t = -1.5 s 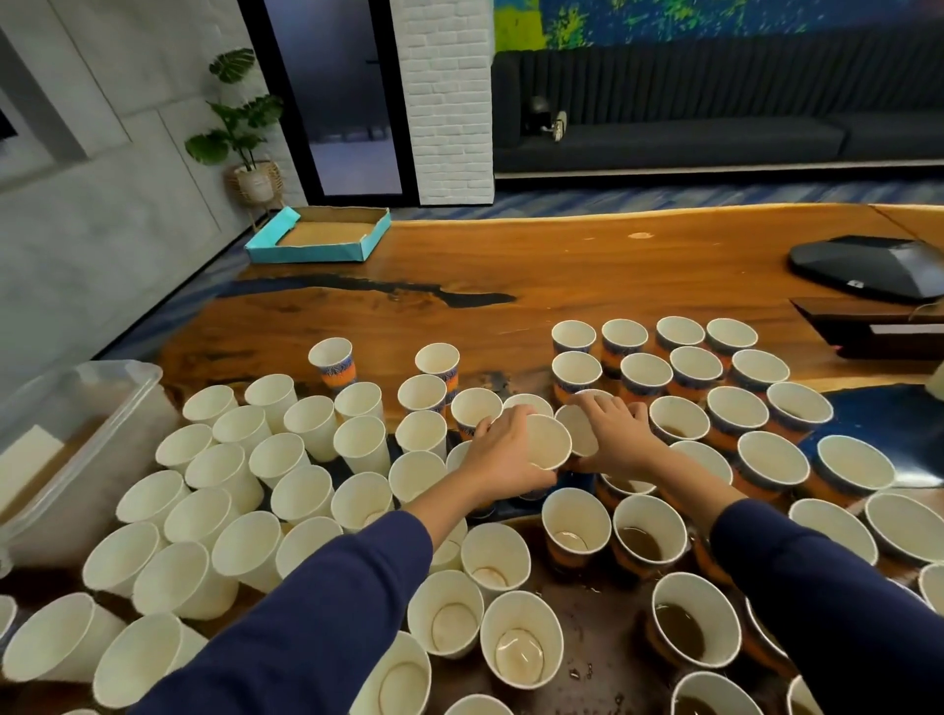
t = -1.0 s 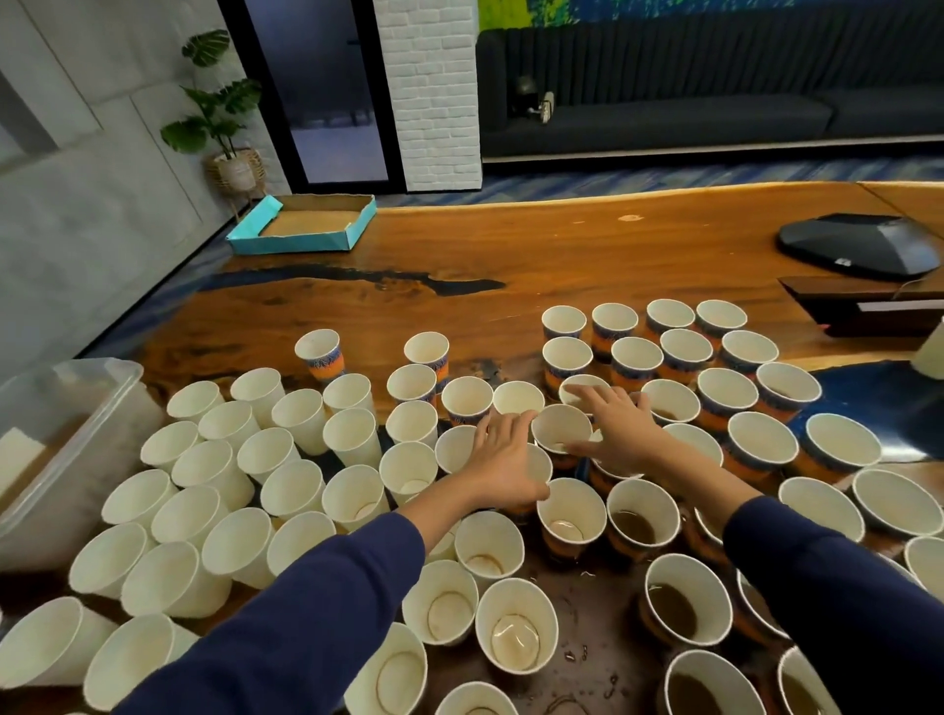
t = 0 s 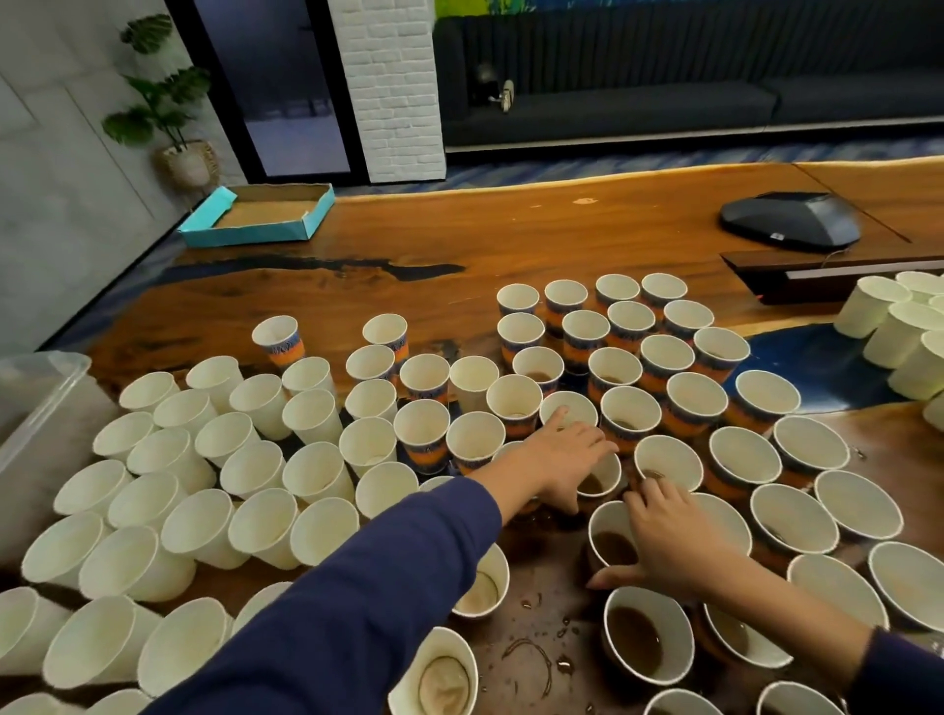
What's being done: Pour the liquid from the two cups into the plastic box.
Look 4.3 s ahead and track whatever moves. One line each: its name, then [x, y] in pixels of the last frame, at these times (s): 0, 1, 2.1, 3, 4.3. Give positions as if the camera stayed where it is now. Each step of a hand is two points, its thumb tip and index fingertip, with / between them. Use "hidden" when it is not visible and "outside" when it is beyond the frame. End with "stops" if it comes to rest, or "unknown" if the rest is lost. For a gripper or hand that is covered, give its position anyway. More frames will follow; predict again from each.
orange and blue paper cup: [596, 475] [535, 389] outside outside outside
orange and blue paper cup: [618, 538] [592, 437] outside outside outside
left hand: [577, 502]/[616, 439] [563, 409]/[529, 337] outside outside outside
right hand: [579, 570]/[614, 495] [562, 465]/[570, 361] outside outside outside

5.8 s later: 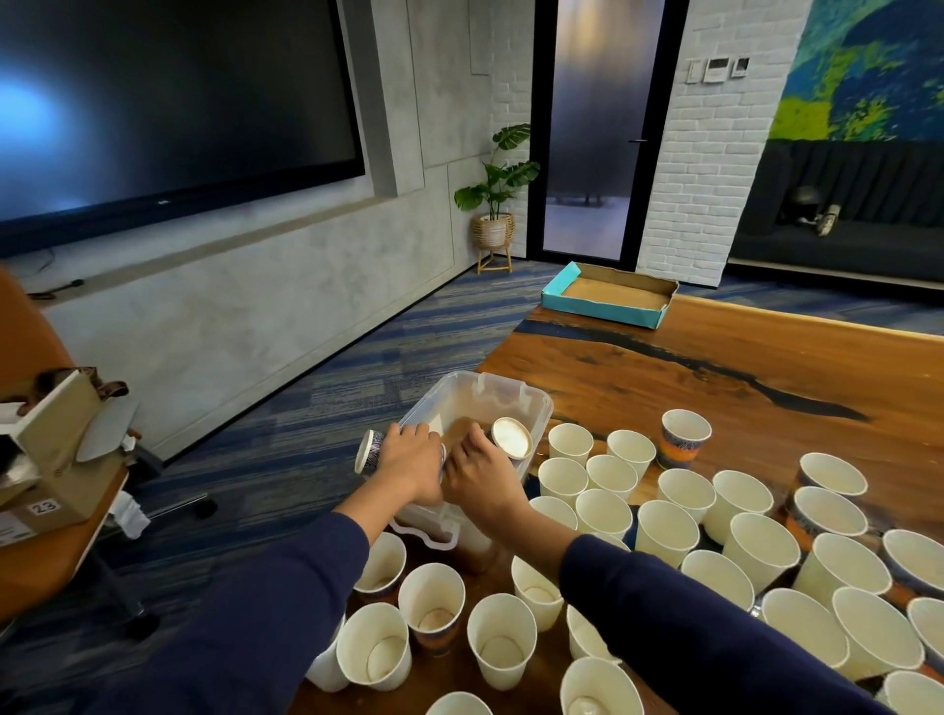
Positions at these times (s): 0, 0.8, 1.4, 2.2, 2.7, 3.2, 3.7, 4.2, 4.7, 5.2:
orange and blue paper cup: [395, 454] [448, 425] outside outside outside outside outside outside outside hidden
orange and blue paper cup: [493, 450] [550, 411] outside outside outside outside outside outside outside hidden
orange and blue paper cup: hidden hidden hidden outside outside outside outside outside outside [700, 485]
orange and blue paper cup: hidden hidden hidden hidden hidden hidden hidden hidden outside [904, 567]
left hand: [436, 472]/[433, 433] [472, 426]/[425, 360] outside outside outside outside outside outside outside [771, 486]/[682, 425]
right hand: [463, 483]/[449, 446] [521, 416]/[555, 338] outside outside outside unknown

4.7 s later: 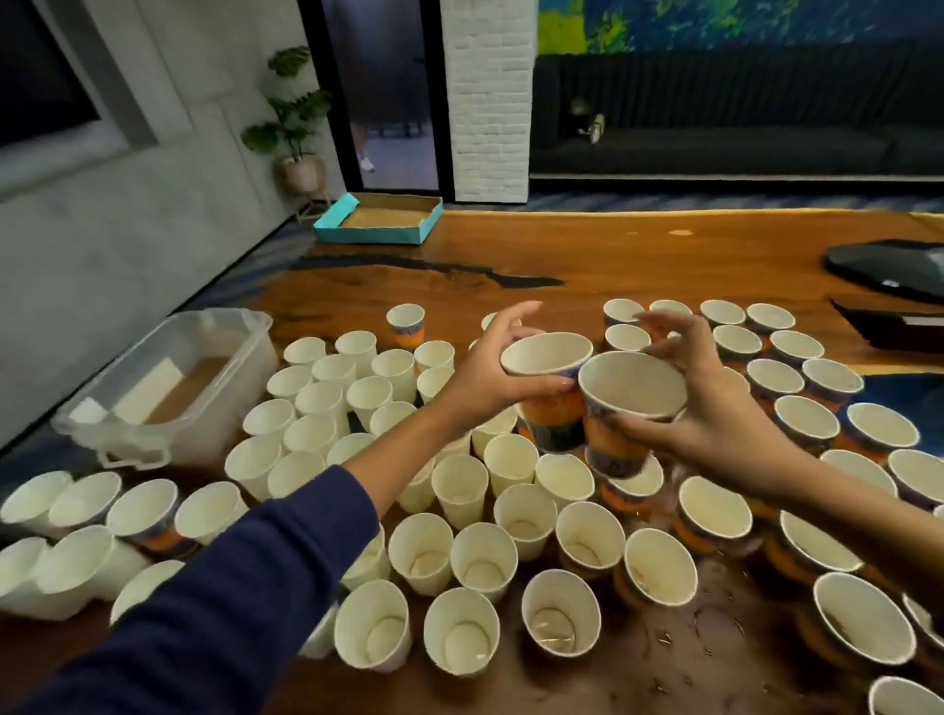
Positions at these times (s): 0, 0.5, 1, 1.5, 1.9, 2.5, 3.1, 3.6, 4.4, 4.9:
orange and blue paper cup: [549, 383] [258, 335] [118, 363] [82, 392] [78, 400] [72, 400] [86, 398] [91, 393] stops
orange and blue paper cup: [628, 408] [276, 336] [176, 339] [165, 356] [166, 361] [170, 363] [183, 367] [184, 369] [171, 372] [159, 370]
left hand: [565, 379]/[540, 305] [266, 317]/[259, 296] [149, 379]/[105, 343] [122, 407]/[91, 363] [120, 412]/[95, 362] [119, 413]/[100, 355] [124, 409]/[115, 360] [124, 408]/[121, 357] [123, 405]/[124, 360] [115, 392]/[122, 358]
right hand: [598, 424]/[633, 311] [278, 324]/[310, 298] [156, 348]/[207, 306] [150, 381]/[185, 331] [153, 385]/[185, 330] [167, 386]/[185, 330] [166, 403]/[174, 344] [165, 410]/[164, 351] [165, 407]/[155, 364] [149, 406]/[142, 368]

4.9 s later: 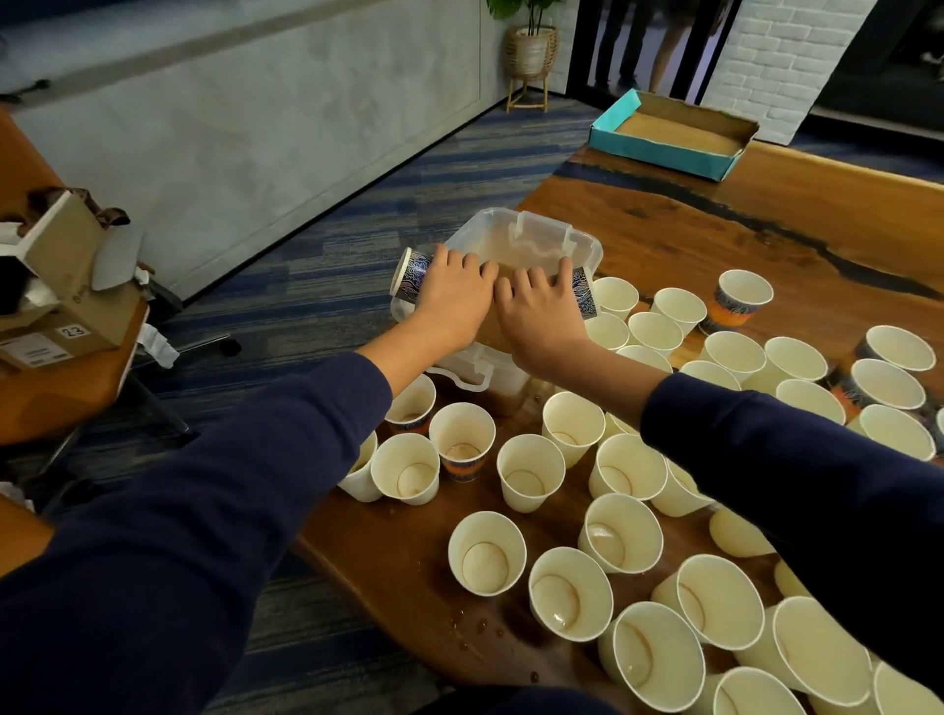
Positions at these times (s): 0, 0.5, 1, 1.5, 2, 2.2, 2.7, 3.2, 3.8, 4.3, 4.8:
orange and blue paper cup: [438, 284] [436, 284] [422, 264] [424, 277] [432, 277] [428, 281] [486, 270] [607, 287] outside outside outside
orange and blue paper cup: [550, 299] [552, 300] [547, 271] [549, 272] [548, 275] [558, 276] [623, 276] [746, 313] outside outside outside
left hand: [467, 298]/[479, 260] [468, 300]/[480, 258] [448, 289]/[459, 233] [451, 307]/[462, 254] [457, 307]/[470, 257] [455, 309]/[466, 256] [514, 297]/[498, 215] [644, 314]/[624, 231] outside outside outside
right hand: [504, 329]/[504, 280] [503, 331]/[503, 280] [508, 309]/[491, 268] [518, 318]/[490, 271] [527, 331]/[497, 284] [527, 320]/[501, 270] [579, 300]/[607, 221] [694, 338]/[747, 242] outside outside outside

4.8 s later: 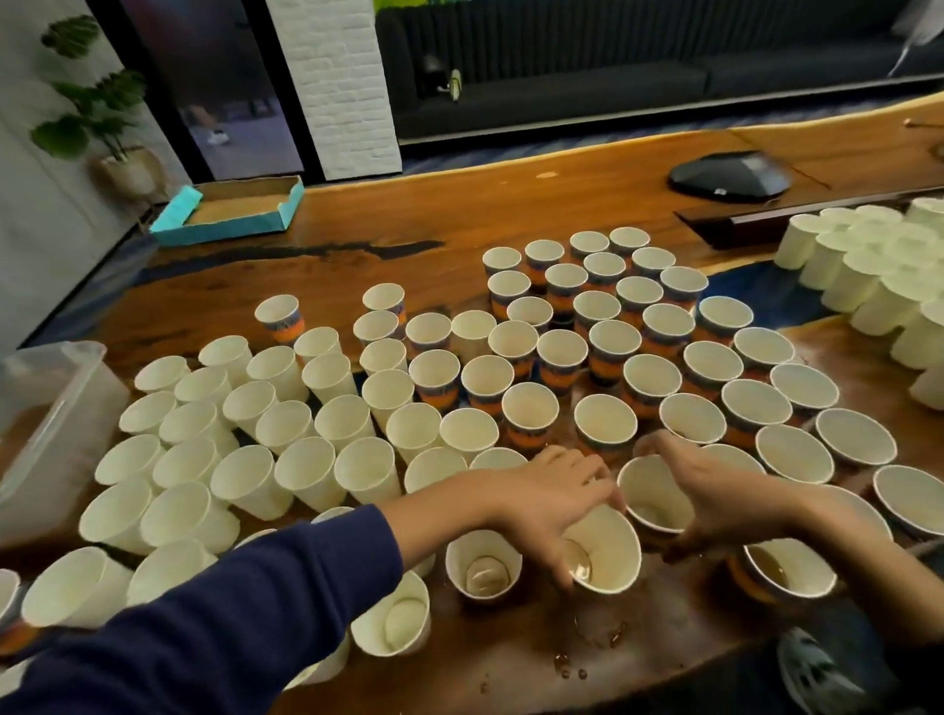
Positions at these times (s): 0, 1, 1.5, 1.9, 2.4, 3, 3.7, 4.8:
orange and blue paper cup: [596, 548] [576, 560] [576, 560] [576, 560] [576, 560] [576, 560] hidden hidden
orange and blue paper cup: [658, 498] [659, 530] [659, 530] [659, 530] [659, 530] [659, 530] hidden hidden
orange and blue paper cup: [732, 463] [732, 463] [738, 484] [731, 488] [722, 474] [604, 338] [184, 343] outside
orange and blue paper cup: [785, 568] [785, 568] [785, 559] [778, 558] [776, 544] [702, 368] [237, 325] outside
left hand: [578, 576]/[625, 492] [712, 499]/[715, 444] [708, 503]/[761, 449] [709, 507]/[751, 449] [721, 500]/[718, 426] [619, 344]/[593, 286] [195, 328]/[176, 297] outside
right hand: [653, 553]/[625, 446] [736, 569]/[751, 460] [792, 669]/[810, 562] [749, 580]/[760, 490] [746, 568]/[756, 477] [673, 408]/[696, 311] [226, 337]/[271, 241] outside

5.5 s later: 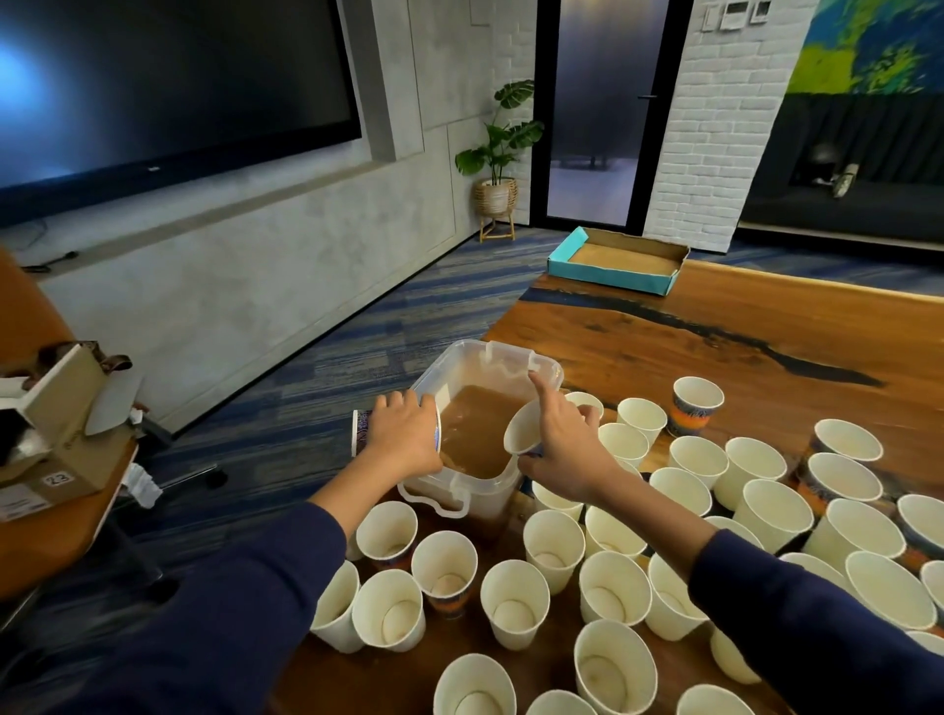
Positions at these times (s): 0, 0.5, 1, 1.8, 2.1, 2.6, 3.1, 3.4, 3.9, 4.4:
orange and blue paper cup: [398, 432] [400, 430] [400, 433] [401, 432] [401, 433] [401, 432] [406, 431] [502, 430] [851, 528] outside
orange and blue paper cup: [537, 432] [540, 441] [532, 439] [526, 436] [513, 428] [515, 428] [542, 439] [624, 454] outside outside
left hand: [444, 454]/[429, 393] [439, 453]/[433, 399] [439, 453]/[432, 401] [437, 454]/[430, 408] [438, 451]/[431, 407] [439, 452]/[434, 407] [450, 447]/[433, 392] [535, 451]/[505, 379] [900, 573]/[885, 448] outside
right hand: [511, 453]/[528, 362] [490, 460]/[486, 371] [481, 467]/[468, 382] [492, 468]/[476, 419] [498, 472]/[455, 432] [497, 477]/[450, 434] [501, 462]/[472, 402] [573, 463]/[573, 383] outside outside

